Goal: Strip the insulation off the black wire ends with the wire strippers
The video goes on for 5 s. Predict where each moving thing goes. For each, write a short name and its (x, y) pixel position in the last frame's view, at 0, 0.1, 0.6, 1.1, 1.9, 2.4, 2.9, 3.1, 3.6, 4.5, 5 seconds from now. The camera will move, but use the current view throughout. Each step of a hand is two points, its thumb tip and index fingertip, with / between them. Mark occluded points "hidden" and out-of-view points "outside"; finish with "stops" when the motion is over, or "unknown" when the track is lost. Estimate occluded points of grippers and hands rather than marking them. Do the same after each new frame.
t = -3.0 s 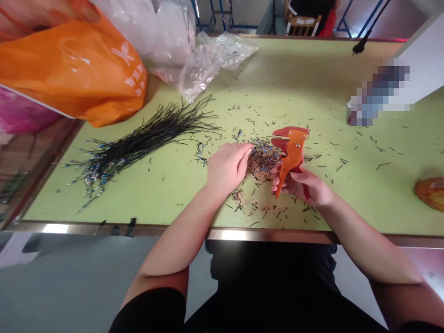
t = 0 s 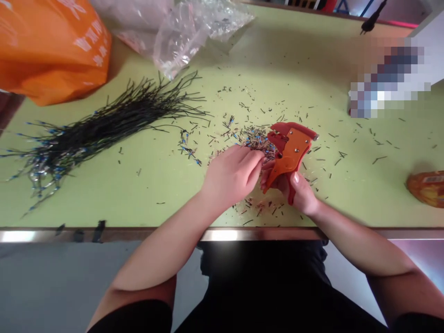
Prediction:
orange and red wire stripper: (291, 155) (289, 156) (283, 159) (288, 157) (292, 151) (288, 156) (286, 158) (284, 159) (286, 159) (280, 160) (279, 160)
left hand: (258, 159)/(258, 164) (260, 162)/(258, 171) (261, 164)/(259, 171) (265, 166)/(259, 176) (258, 157)/(262, 160) (247, 147)/(247, 142) (245, 149)/(248, 146) (245, 150)/(247, 148) (246, 152)/(250, 150) (244, 149)/(247, 156) (241, 151)/(243, 159)
right hand: (293, 174)/(267, 172) (293, 174)/(265, 173) (290, 176)/(263, 179) (296, 169)/(261, 184) (298, 164)/(272, 180) (304, 161)/(271, 186) (297, 167)/(271, 190) (292, 170)/(272, 193) (286, 173)/(282, 196) (290, 167)/(269, 193) (281, 170)/(271, 194)

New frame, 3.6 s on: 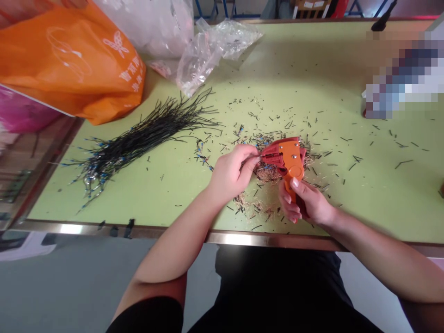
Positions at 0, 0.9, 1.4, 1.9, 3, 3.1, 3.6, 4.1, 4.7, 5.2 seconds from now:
orange and red wire stripper: (292, 165) (287, 166) (286, 165) (290, 163) (284, 164) (283, 164) (285, 163) stops
left hand: (254, 158)/(257, 156) (252, 156)/(255, 162) (250, 157)/(252, 165) (248, 153)/(249, 161) (247, 159)/(251, 165) (245, 159)/(249, 167) (238, 160)/(248, 167) (242, 156)/(251, 166) (248, 155)/(249, 167) (252, 156)/(247, 169)
right hand: (292, 178)/(290, 202) (296, 172)/(277, 198) (287, 175)/(279, 200) (295, 177)/(281, 198) (286, 175)/(279, 197) (288, 175)/(277, 197) (290, 172)/(285, 199) (298, 173)/(291, 202) (295, 177)/(289, 201) (286, 180)/(287, 201)

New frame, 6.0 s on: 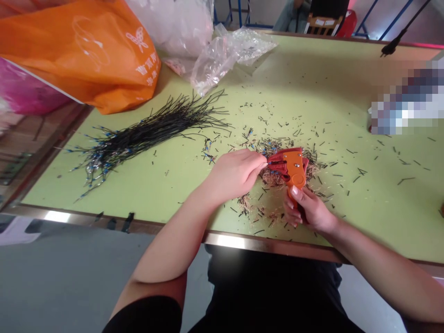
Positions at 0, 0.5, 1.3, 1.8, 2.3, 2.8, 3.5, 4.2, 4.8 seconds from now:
orange and red wire stripper: (296, 173) (297, 172) (298, 172) (297, 171) (298, 171) (300, 171) (319, 163) (338, 167) (329, 173)
left hand: (262, 163)/(258, 173) (265, 159)/(261, 169) (264, 158)/(262, 168) (260, 158)/(264, 161) (259, 158)/(263, 161) (260, 158)/(263, 164) (289, 170)/(292, 162) (357, 185)/(331, 195) (305, 150)/(294, 170)
right hand: (291, 186)/(293, 208) (320, 172)/(288, 207) (319, 176)/(288, 206) (312, 176)/(283, 196) (313, 175)/(284, 196) (314, 175)/(289, 202) (332, 175)/(305, 202) (347, 185)/(320, 212) (343, 187)/(316, 213)

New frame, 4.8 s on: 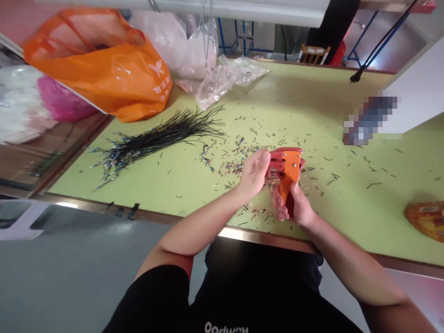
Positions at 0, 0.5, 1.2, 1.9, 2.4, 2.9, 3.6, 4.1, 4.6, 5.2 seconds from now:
orange and red wire stripper: (291, 171) (291, 170) (296, 174) (299, 162) (288, 170) (287, 169) (291, 172) (293, 178) (329, 154) (339, 128)
left hand: (267, 152)/(267, 170) (269, 148)/(261, 168) (268, 145)/(261, 171) (245, 135)/(243, 162) (264, 151)/(258, 169) (263, 150)/(258, 168) (263, 149)/(256, 170) (264, 150)/(253, 174) (236, 126)/(226, 154) (267, 152)/(254, 168)
right hand: (297, 180)/(283, 204) (299, 179)/(284, 205) (315, 194)/(285, 212) (310, 173)/(286, 187) (298, 179)/(280, 201) (286, 180)/(282, 203) (303, 190)/(282, 210) (302, 202)/(275, 214) (315, 164)/(303, 168) (341, 144)/(347, 134)

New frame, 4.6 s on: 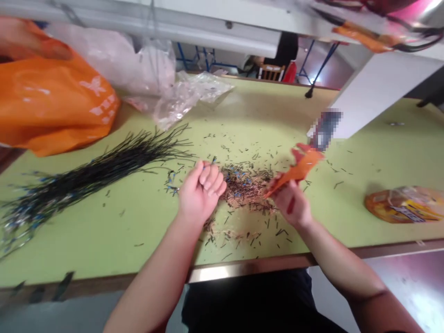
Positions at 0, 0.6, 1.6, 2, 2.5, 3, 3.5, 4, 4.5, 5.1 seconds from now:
orange and red wire stripper: (302, 168) (305, 137) (283, 177) (269, 188) (269, 189) (268, 192) (269, 192) (301, 174) (278, 186) (277, 188)
left hand: (205, 154)/(198, 184) (244, 174)/(232, 192) (243, 178)/(242, 184) (240, 180)/(241, 178) (243, 181)/(246, 180) (242, 182)/(242, 183) (242, 181)/(244, 187) (232, 171)/(235, 175) (243, 182)/(246, 181) (255, 197)/(254, 207)
right hand: (292, 181)/(281, 183) (308, 151)/(312, 142) (273, 184)/(268, 191) (264, 194)/(258, 205) (264, 194)/(260, 208) (261, 194)/(263, 212) (262, 192)/(265, 213) (295, 174)/(285, 186) (275, 194)/(261, 198) (274, 194)/(255, 197)

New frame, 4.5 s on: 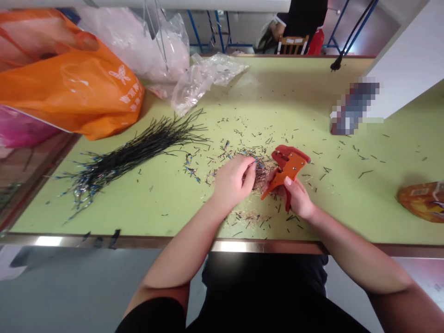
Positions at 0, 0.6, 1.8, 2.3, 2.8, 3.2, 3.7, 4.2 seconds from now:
orange and red wire stripper: (289, 170) (288, 173) hidden (290, 169) (289, 165) (304, 160) (300, 162) (292, 163)
left hand: (252, 165)/(256, 165) (264, 180)/(263, 190) (266, 182)/(264, 192) (267, 182)/(265, 192) (266, 179)/(265, 189) (258, 165)/(262, 164) (177, 143)/(179, 137) (175, 152)/(167, 144)

